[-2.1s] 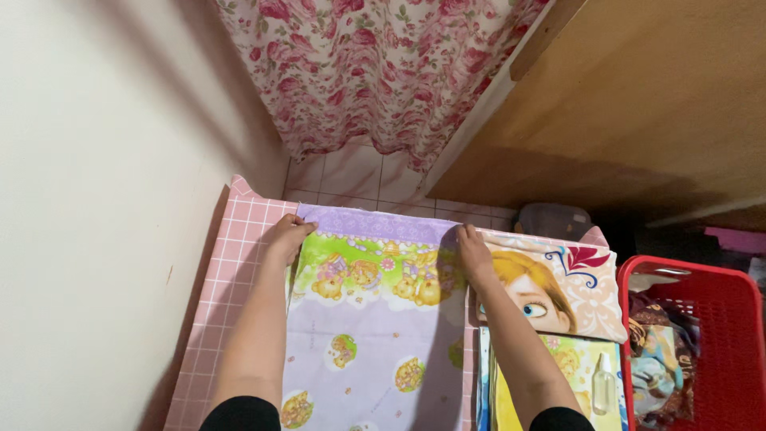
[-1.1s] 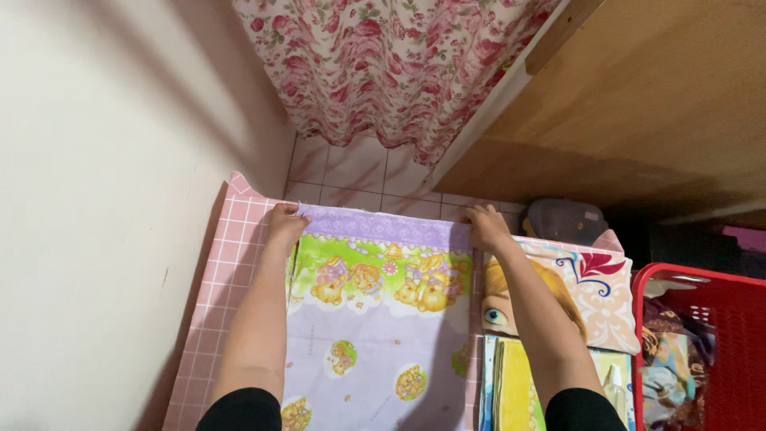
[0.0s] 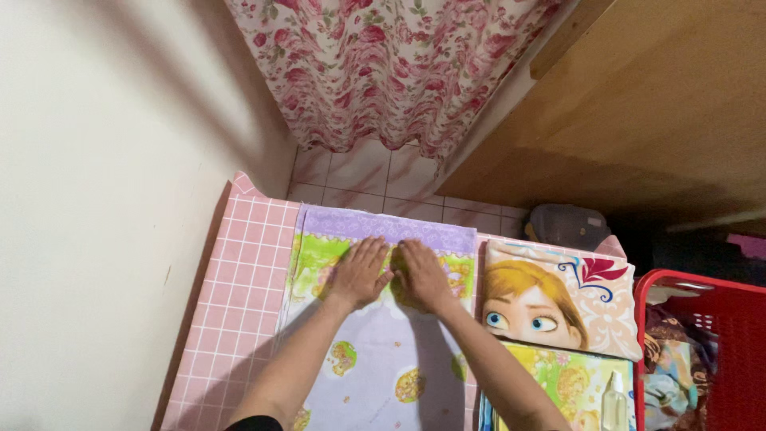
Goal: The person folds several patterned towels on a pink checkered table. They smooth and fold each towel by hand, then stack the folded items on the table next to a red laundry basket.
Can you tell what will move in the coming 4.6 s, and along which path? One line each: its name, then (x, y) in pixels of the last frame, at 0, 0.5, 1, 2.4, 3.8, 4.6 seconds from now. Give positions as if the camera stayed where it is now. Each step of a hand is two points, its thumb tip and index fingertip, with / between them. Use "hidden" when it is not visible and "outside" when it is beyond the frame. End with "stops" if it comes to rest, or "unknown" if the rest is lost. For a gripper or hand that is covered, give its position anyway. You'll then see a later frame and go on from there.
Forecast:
lavender cartoon-print cloth with green band: (377, 332) (377, 332) (377, 332) (377, 332) (376, 413) (378, 355)
left hand: (393, 271)/(385, 240) (341, 228)/(322, 200) (322, 287)/(307, 260) outside outside (276, 306)/(281, 308)
right hand: (399, 274)/(403, 246) (423, 244)/(450, 218) (429, 290)/(453, 262) outside outside (489, 311)/(483, 314)

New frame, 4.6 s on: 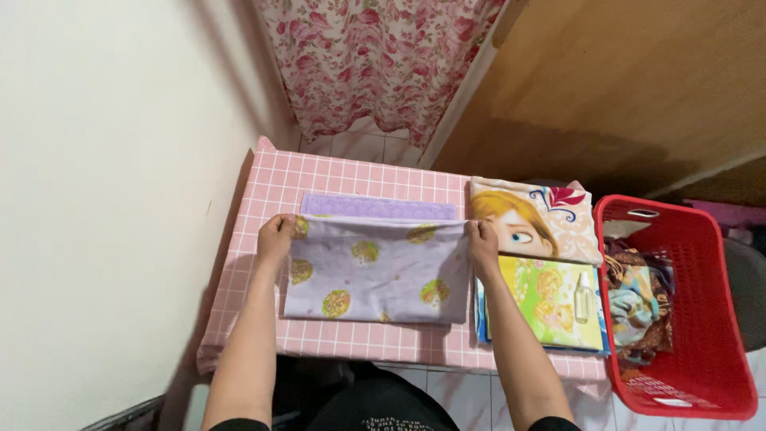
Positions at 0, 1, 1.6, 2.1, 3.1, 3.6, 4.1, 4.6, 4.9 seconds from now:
left hand: (293, 215)/(296, 222) (302, 191)/(299, 197) (364, 233)/(356, 208) (370, 239)/(361, 213) (395, 260)/(389, 233) (348, 299)/(345, 273) (293, 290)/(285, 290) (299, 287)/(291, 283) (304, 294)/(289, 285)
right hand: (470, 221)/(466, 226) (445, 207)/(452, 213) (394, 239)/(410, 211) (446, 247)/(458, 235) (451, 302)/(461, 299) (450, 303)/(459, 298) (452, 298)/(457, 298) (448, 296)/(454, 303) (443, 302)/(451, 299)

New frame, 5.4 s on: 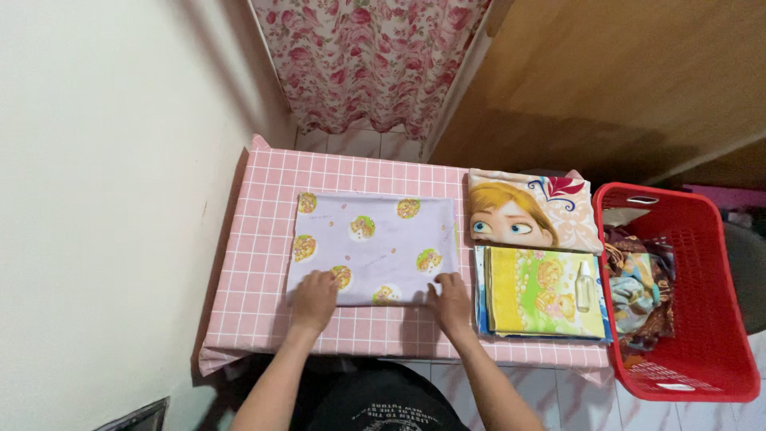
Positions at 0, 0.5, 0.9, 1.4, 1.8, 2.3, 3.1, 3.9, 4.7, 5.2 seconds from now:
lavender cartoon-print cloth with green band: (375, 249) (375, 249) (375, 249) (375, 249) (375, 249) (375, 249) (368, 248) (372, 245) (397, 167) (382, 222)
left hand: (336, 283)/(332, 279) (358, 303)/(353, 269) (350, 282)/(340, 259) (344, 280)/(313, 232) (378, 243)/(367, 214) (337, 199)/(322, 177) (381, 197)/(373, 184) (382, 191)/(372, 193) (339, 134)/(337, 137) (331, 245)/(328, 250)
right hand: (428, 287)/(436, 280) (413, 296)/(427, 287) (407, 280)/(415, 266) (410, 274)/(438, 239) (373, 245)/(376, 215) (412, 209)/(436, 184) (404, 287)/(416, 267) (378, 288)/(377, 297) (471, 182)/(479, 183) (434, 250)/(436, 256)

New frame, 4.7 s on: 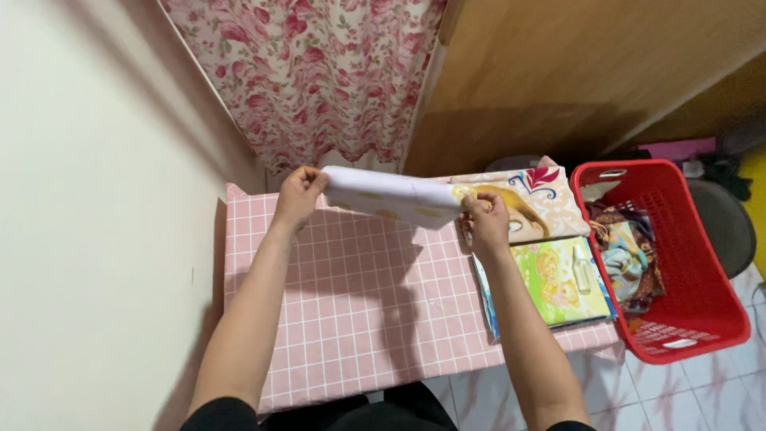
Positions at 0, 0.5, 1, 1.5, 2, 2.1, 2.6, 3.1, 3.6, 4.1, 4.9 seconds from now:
lavender cartoon-print cloth with green band: (390, 198) (382, 249) (385, 261) (386, 269) stops
left hand: (327, 176)/(325, 179) (336, 285)/(333, 289) (334, 292)/(330, 301) (338, 293)/(333, 305) (342, 263)/(333, 277) (341, 251)/(328, 261) (334, 233)/(328, 240) (349, 237)/(345, 233) (344, 230)/(332, 232) (357, 253)/(339, 233) (392, 285)/(374, 257)
right hand: (468, 200)/(475, 198) (439, 268)/(443, 274) (443, 277)/(447, 283) (441, 274)/(449, 286) (438, 252)/(449, 266) (435, 241)/(447, 255) (435, 229)/(443, 240) (419, 227)/(423, 221) (423, 226)/(428, 220) (406, 253)/(423, 224) (447, 293)/(454, 289)

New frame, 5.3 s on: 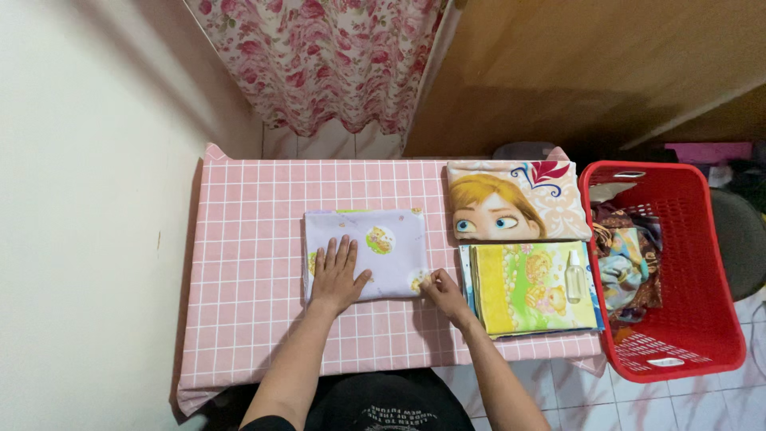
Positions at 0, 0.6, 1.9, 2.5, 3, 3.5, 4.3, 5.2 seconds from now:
lavender cartoon-print cloth with green band: (366, 255) (368, 254) (369, 269) (383, 219) (369, 254) (368, 261) stops
left hand: (367, 271)/(352, 241) (355, 259)/(333, 228) (291, 298)/(301, 285) (293, 251)/(293, 235) (324, 322)/(306, 316) (320, 334)/(301, 325) (365, 289)/(326, 250) (371, 263)/(349, 228)
right hand: (423, 284)/(425, 284) (423, 271)/(425, 274) (446, 281)/(441, 278) (494, 244)/(486, 228) (425, 326)/(419, 316) (419, 334)/(417, 327) (387, 284)/(411, 251) (387, 199)/(408, 172)

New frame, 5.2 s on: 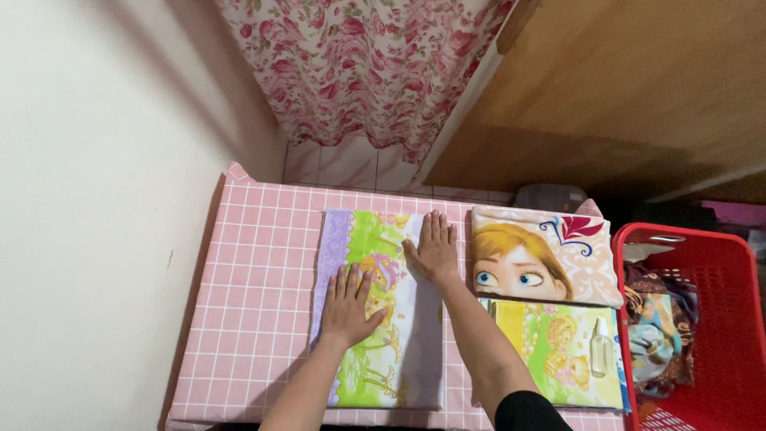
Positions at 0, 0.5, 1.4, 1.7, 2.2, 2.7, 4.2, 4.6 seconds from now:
left hand: (384, 311)/(365, 270) (374, 315)/(358, 278) (329, 293)/(315, 289) (331, 292)/(312, 291) (329, 285)/(326, 294) (332, 286)/(323, 296) (328, 326)/(324, 332) (328, 319)/(322, 325)
right hand: (406, 241)/(431, 215) (404, 358)/(425, 323) (440, 305)/(448, 299) (434, 293)/(441, 299) (438, 296)/(439, 302) (438, 294)/(442, 297) (442, 333)/(445, 340) (446, 326)/(450, 335)

